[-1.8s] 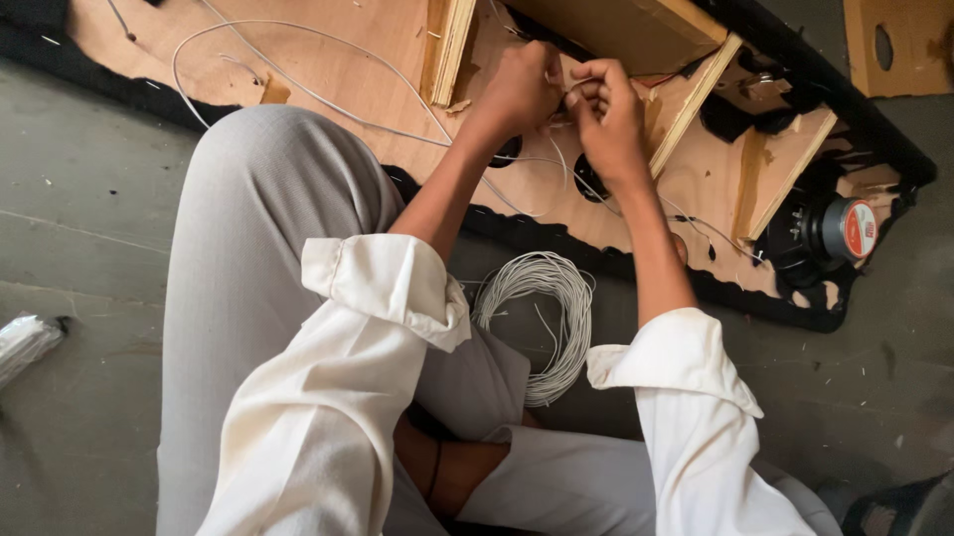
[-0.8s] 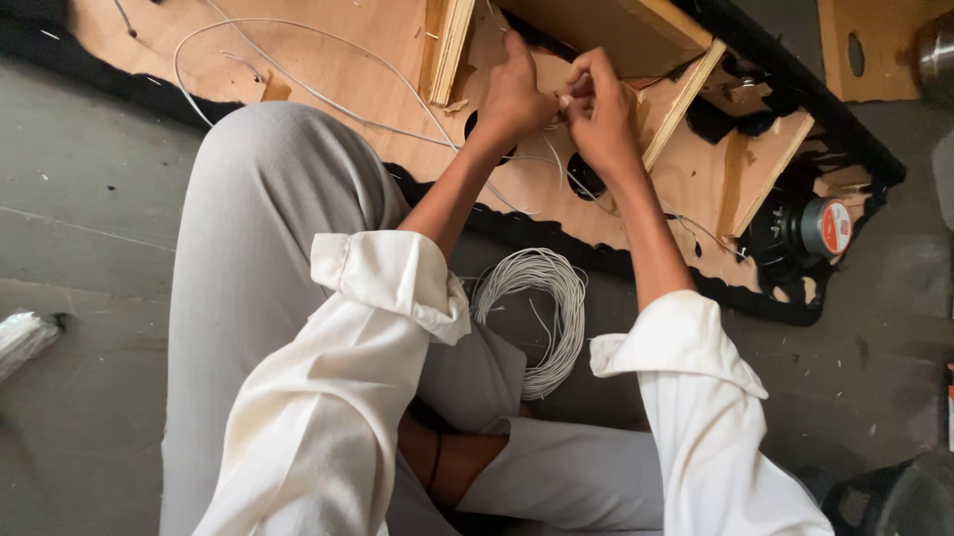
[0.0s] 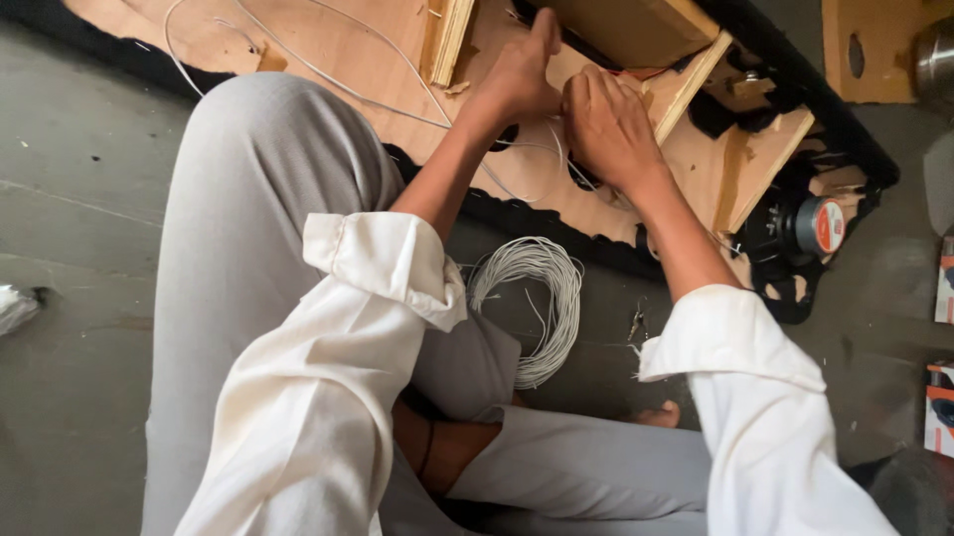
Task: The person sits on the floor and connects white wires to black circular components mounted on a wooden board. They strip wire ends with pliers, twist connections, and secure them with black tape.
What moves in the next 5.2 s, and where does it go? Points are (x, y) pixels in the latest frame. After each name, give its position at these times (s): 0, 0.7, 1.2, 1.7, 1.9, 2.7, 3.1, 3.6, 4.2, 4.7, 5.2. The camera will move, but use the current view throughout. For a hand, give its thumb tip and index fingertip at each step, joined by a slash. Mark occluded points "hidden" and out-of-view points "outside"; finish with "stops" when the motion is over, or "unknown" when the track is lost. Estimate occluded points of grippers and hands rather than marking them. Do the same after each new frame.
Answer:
left hand: (562, 93)/(554, 35) (548, 87)/(552, 86) (547, 89)/(548, 73) (560, 96)/(555, 83) (556, 104)/(554, 28) (567, 97)/(541, 27) (563, 92)/(552, 81) (555, 96)/(556, 98) (571, 96)/(554, 101) (567, 86)/(563, 88) (564, 75)/(563, 79)
right hand: (569, 105)/(574, 97) (571, 101)/(576, 83) (562, 111)/(559, 97) (577, 90)/(577, 94) (573, 85)/(577, 89) (573, 104)/(570, 93) (577, 97)/(574, 97) (566, 109)/(566, 92) (576, 94)/(577, 94) (577, 102)/(599, 74) (579, 94)/(595, 77)

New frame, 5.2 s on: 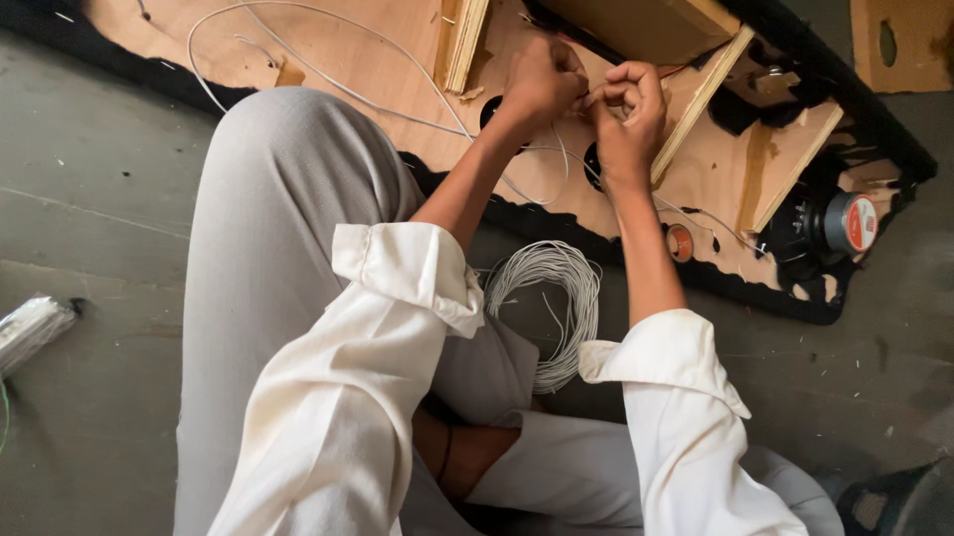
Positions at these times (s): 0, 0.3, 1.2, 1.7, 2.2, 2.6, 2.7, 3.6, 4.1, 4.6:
left hand: (579, 76)/(578, 80) (573, 80)/(578, 83) (575, 92)/(564, 87) (572, 96)/(566, 89) (572, 95)/(564, 101) (576, 100)/(575, 102) (579, 101)/(574, 108) (580, 100)/(568, 82) (572, 89)/(566, 85) (575, 108)/(568, 100)
right hand: (594, 95)/(610, 77) (598, 97)/(592, 97) (588, 109)/(588, 95) (585, 105)/(586, 98) (584, 112)/(583, 96) (594, 108)/(590, 104) (594, 101)/(591, 99) (593, 104)/(591, 105) (591, 101)/(588, 85) (592, 103)/(592, 101)

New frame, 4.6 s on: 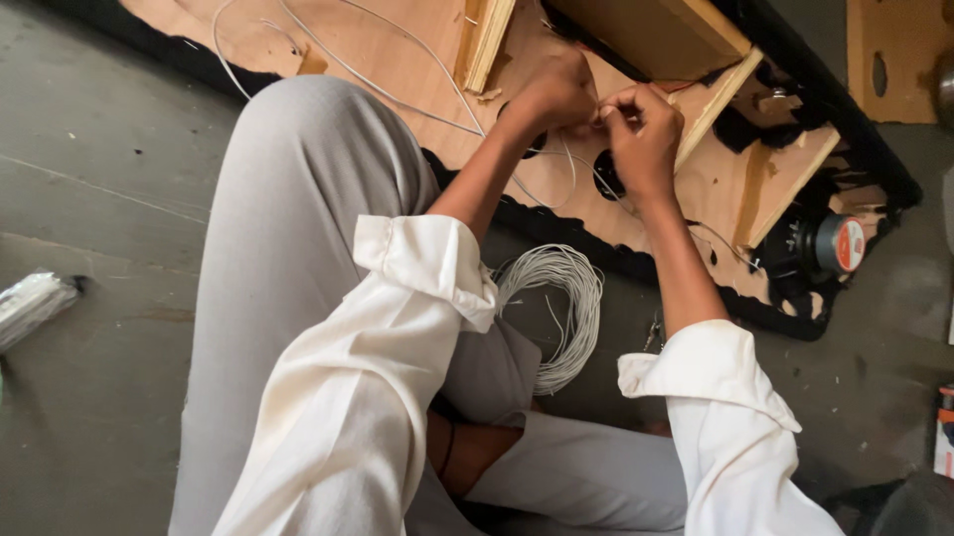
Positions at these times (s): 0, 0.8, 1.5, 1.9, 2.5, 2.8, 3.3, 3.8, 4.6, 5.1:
black electrical tape roll: hidden hidden hidden (707, 254) (682, 243) (665, 226) (677, 236) (695, 237) (694, 245) (685, 238)
white speaker wire: (568, 150) (580, 145) (577, 151) (580, 154) (585, 154) (774, 175) stops
left hand: (588, 113)/(581, 105) (597, 100)/(588, 103) (608, 94)/(584, 69) (593, 105)/(583, 75) (563, 98)/(581, 53) (653, 257)/(668, 211) (644, 224)/(644, 212) (648, 235)/(646, 228) (638, 233)/(641, 217) (647, 250)/(657, 241)
right hand: (608, 109)/(608, 107) (612, 106)/(611, 103) (603, 109)/(597, 107) (616, 90)/(607, 96) (663, 261)/(675, 249) (655, 266)/(661, 257) (673, 253)/(676, 237) (676, 241)/(696, 212) (670, 236)/(675, 242) (680, 228)/(679, 212)

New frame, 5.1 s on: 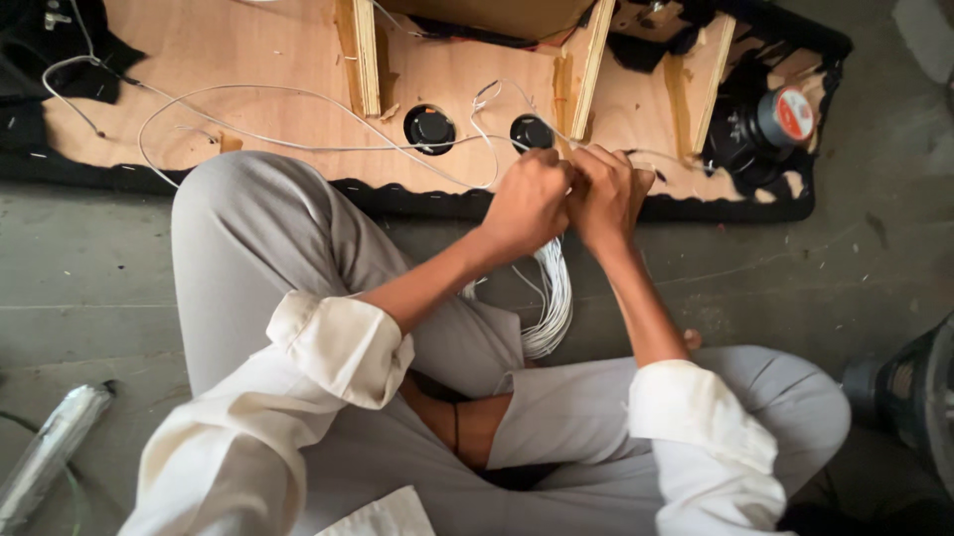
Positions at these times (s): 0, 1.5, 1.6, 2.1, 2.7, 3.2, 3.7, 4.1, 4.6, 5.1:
black electrical tape roll: (578, 185) (620, 213) stops
white speaker wire: (475, 125) (475, 125) (475, 125) (458, 140) (443, 146) (437, 154) (415, 153) (425, 152) (423, 154) (404, 156)
piece of black tape: hidden (522, 100) (549, 101) (491, 86) (477, 94) (474, 79) (469, 75) (475, 91) (477, 100) (468, 92)
left hand: (557, 206)/(564, 193) (469, 69)/(508, 95) (428, 43)/(431, 32) (461, 109)/(467, 105) (465, 102)/(462, 100) (476, 91)/(459, 92) (468, 87)/(459, 82) (469, 85)/(457, 86) (472, 85)/(462, 84) (467, 80)/(462, 77)
right hand: (581, 172)/(572, 156) (526, 109)/(527, 112) (550, 98)/(553, 94) (501, 96)/(500, 84) (484, 103)/(485, 92) (478, 90)/(481, 75) (474, 99)/(468, 89) (484, 99)/(481, 87) (483, 92)/(486, 86) (473, 103)/(465, 90)

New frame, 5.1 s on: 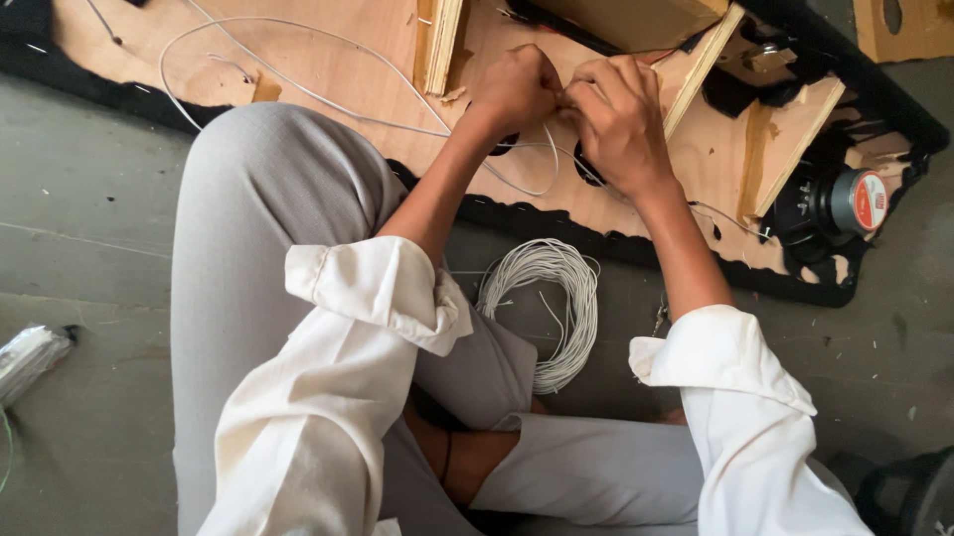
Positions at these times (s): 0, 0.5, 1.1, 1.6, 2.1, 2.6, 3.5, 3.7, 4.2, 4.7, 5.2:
left hand: (556, 91)/(551, 88) (558, 100)/(552, 98) (557, 91)/(545, 84) (560, 102)/(553, 101) (554, 107)/(553, 104) (561, 99)/(566, 99) (564, 107)/(564, 103) (570, 101)/(562, 98) (552, 86)/(548, 75) (564, 96)/(552, 76) (561, 99)/(560, 97)
right hand: (574, 110)/(572, 96) (583, 78)/(591, 99) (577, 106)/(570, 96) (576, 111)/(577, 104) (573, 128)/(580, 103) (581, 119)/(585, 111) (585, 106)/(597, 99) (587, 98)/(597, 88) (579, 109)/(574, 102) (580, 108)/(572, 99) (588, 103)/(593, 85)

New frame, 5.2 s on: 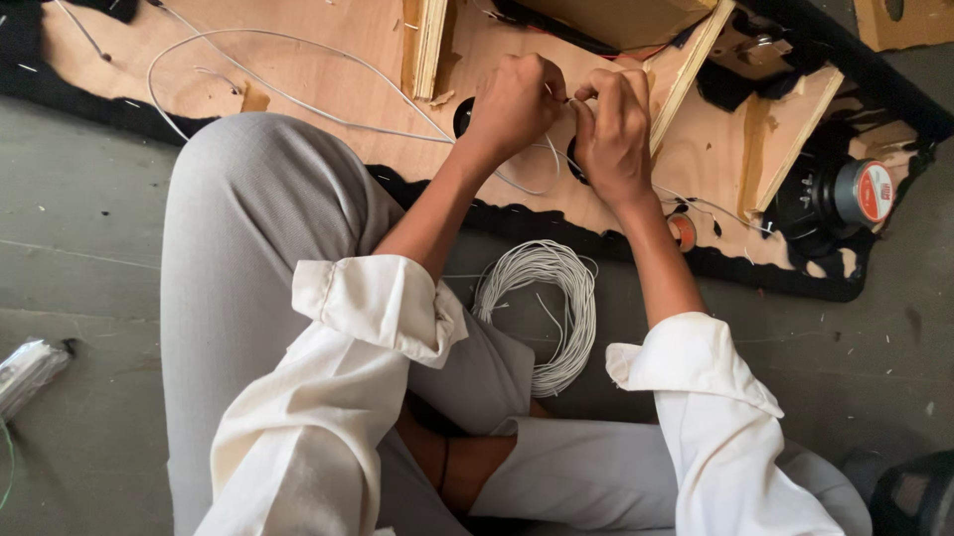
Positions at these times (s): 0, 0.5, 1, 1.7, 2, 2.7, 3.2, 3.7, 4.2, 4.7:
left hand: (556, 99)/(555, 98) (554, 98)/(558, 99) (550, 94)/(560, 93) (543, 93)/(552, 90) (552, 92)/(547, 90) (560, 92)/(545, 88) (546, 86)/(539, 81) (559, 100)/(535, 80) (541, 80)/(541, 74) (552, 93)/(540, 82)
right hand: (582, 103)/(587, 85) (582, 95)/(584, 87) (568, 108)/(571, 93) (569, 105)/(569, 99) (571, 95)/(571, 95) (578, 86)/(581, 72) (567, 100)/(556, 93) (565, 100)/(561, 89) (567, 97)/(561, 91) (571, 96)/(563, 96)

